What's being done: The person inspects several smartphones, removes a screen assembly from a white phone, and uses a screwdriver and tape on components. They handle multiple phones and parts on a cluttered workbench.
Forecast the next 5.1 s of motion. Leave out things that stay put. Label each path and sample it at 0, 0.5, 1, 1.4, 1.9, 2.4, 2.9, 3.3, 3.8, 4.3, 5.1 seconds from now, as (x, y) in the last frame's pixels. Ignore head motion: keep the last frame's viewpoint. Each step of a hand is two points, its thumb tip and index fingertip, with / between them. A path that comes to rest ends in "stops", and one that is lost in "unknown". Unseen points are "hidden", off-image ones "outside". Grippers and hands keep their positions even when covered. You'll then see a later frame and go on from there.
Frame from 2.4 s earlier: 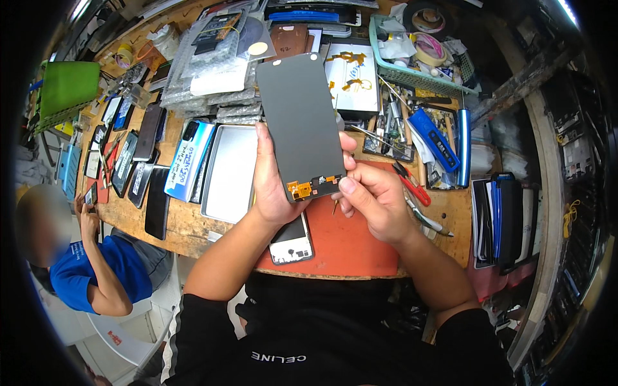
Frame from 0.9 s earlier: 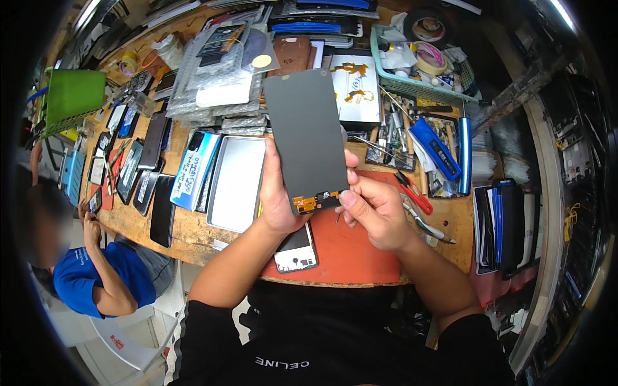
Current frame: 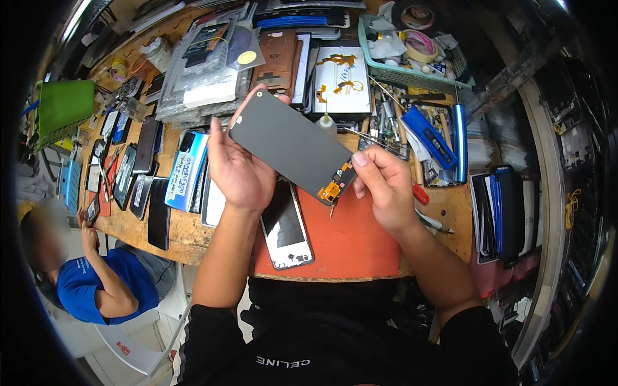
phone screen assembly with orange flex cable: (293, 147) (298, 147) (294, 150) (285, 151) (289, 151) (292, 152) (292, 152) (299, 163) (321, 148) (332, 137) (346, 128)
left hand: (207, 121)/(260, 86) (226, 114)/(267, 90) (224, 115)/(259, 95) (209, 124)/(245, 101) (217, 117)/(247, 110) (224, 118)/(256, 110) (221, 117)/(259, 112) (224, 122)/(281, 120) (248, 118)/(277, 108) (281, 125)/(277, 121) (344, 197)/(345, 191)
right hand: (355, 156)/(353, 179) (373, 152)/(348, 174) (365, 165)/(341, 182) (343, 171)/(340, 184) (357, 172)/(334, 179) (354, 173)/(338, 180) (358, 169)/(342, 183) (353, 179)/(302, 183) (381, 156)/(324, 164) (379, 165)/(322, 158) (397, 156)/(341, 143)

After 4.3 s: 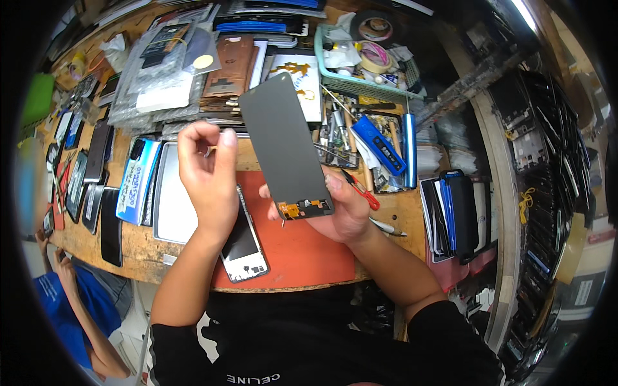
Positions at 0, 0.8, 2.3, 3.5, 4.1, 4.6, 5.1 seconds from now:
phone screen assembly with orange flex cable: (285, 147) (298, 137) (261, 122) (237, 163) (243, 163) (275, 86) outside
left hand: (234, 134)/(229, 129) (296, 207)/(298, 201) (229, 135)/(239, 118) (174, 135)/(255, 102) (185, 131)/(259, 106) (194, 131)/(252, 128) (248, 135)/(284, 149)
right hand: (332, 174)/(274, 168) (349, 164)/(293, 153) (305, 182)/(295, 172) (284, 205)/(274, 201) (294, 197)/(278, 200) (320, 134)/(308, 133) outside

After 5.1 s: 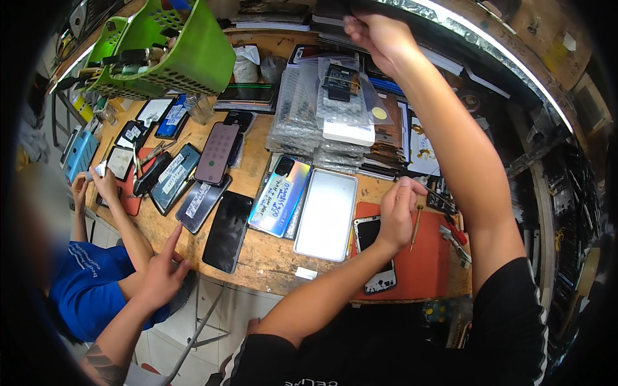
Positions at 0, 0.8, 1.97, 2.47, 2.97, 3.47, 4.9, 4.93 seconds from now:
light blue smartphone with black screen: (228, 232) (228, 232) (228, 232) (228, 232) (228, 232) (216, 220) (446, 191) (449, 190)
left hand: (402, 179)/(422, 193) (408, 179)/(419, 191) (303, 213)/(321, 217) (267, 289)/(266, 284) (243, 262)/(222, 243) (192, 237)/(208, 234) (418, 231)/(429, 197) (417, 230)/(430, 202)
right hand: (348, 11)/(342, 13) (327, 15)/(332, 12) unknown

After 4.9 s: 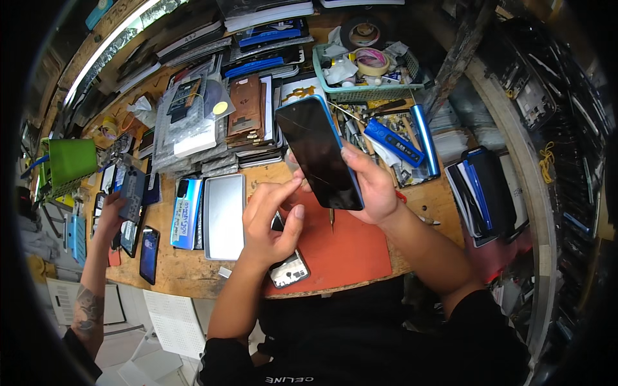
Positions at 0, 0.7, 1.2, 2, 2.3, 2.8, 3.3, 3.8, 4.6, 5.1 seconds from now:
light blue smartphone with black screen: (320, 152) (326, 158) (333, 150) (329, 154) (328, 157) (328, 159) (327, 160) (299, 199) (300, 197) (313, 178)
left hand: (303, 211)/(299, 176) (325, 225)/(306, 179) (303, 210)/(261, 163) (319, 217)/(283, 162) (326, 220)/(277, 159) (331, 224)/(292, 160) (329, 222)/(295, 163) (261, 183)/(252, 180) (255, 177)/(252, 179) (284, 183)/(285, 173)
right hand: (343, 150)/(303, 139) (371, 148)/(304, 149) (370, 137)/(312, 133) (373, 147)/(310, 141) (367, 154)/(316, 142) (369, 156)/(317, 145) (366, 158)/(316, 144) (319, 203)/(286, 195) (315, 202)/(289, 186) (344, 159)/(291, 170)

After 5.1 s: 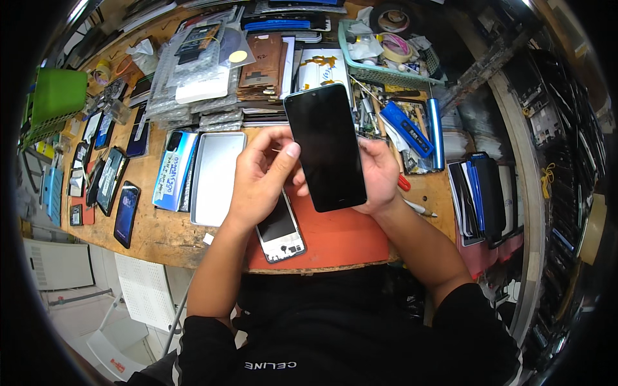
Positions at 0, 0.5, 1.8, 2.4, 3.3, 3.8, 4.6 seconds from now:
light blue smartphone with black screen: (325, 148) (168, 148) (145, 208) stops
dark gray smartphone with white label: (127, 213) (127, 213) (125, 206) (120, 200) (120, 201) (125, 200) (127, 192)
left hand: (298, 148)/(298, 138) (156, 157)/(178, 142) (132, 224)/(119, 214) (101, 220)/(108, 218) (101, 223)/(106, 221) (111, 216)/(111, 219) (131, 223)/(125, 219)
right hand: (364, 134)/(307, 135) (363, 138)/(355, 157) (326, 187)/(323, 167) (313, 189)/(307, 173) (307, 190)/(308, 187) stops

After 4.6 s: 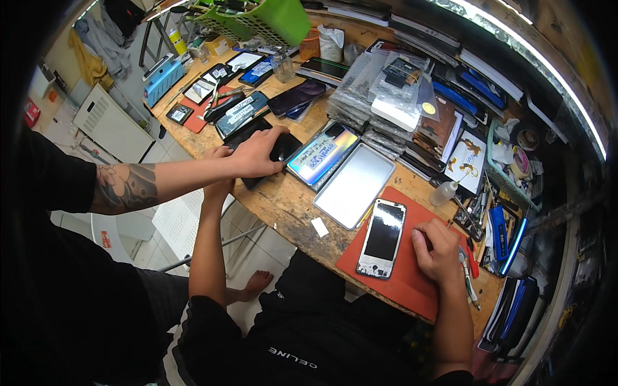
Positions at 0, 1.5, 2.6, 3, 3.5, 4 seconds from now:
dark gray smartphone with white label: (247, 134) (307, 145) hidden hidden hidden hidden
blue rotary tool with metal rod: (499, 234) (499, 234) (499, 234) (499, 234) (462, 264) (422, 300)
left hand: (234, 159)/(231, 153) (379, 225)/(458, 240) (439, 265)/(462, 243) (419, 226)/(426, 223) (452, 282)/(468, 242) (429, 297)/(432, 282)
right hand: (416, 232)/(418, 232) (405, 260)/(403, 239) (424, 252)/(417, 218) (502, 212)/(512, 206) (460, 264)/(479, 248) (491, 302)/(478, 243)

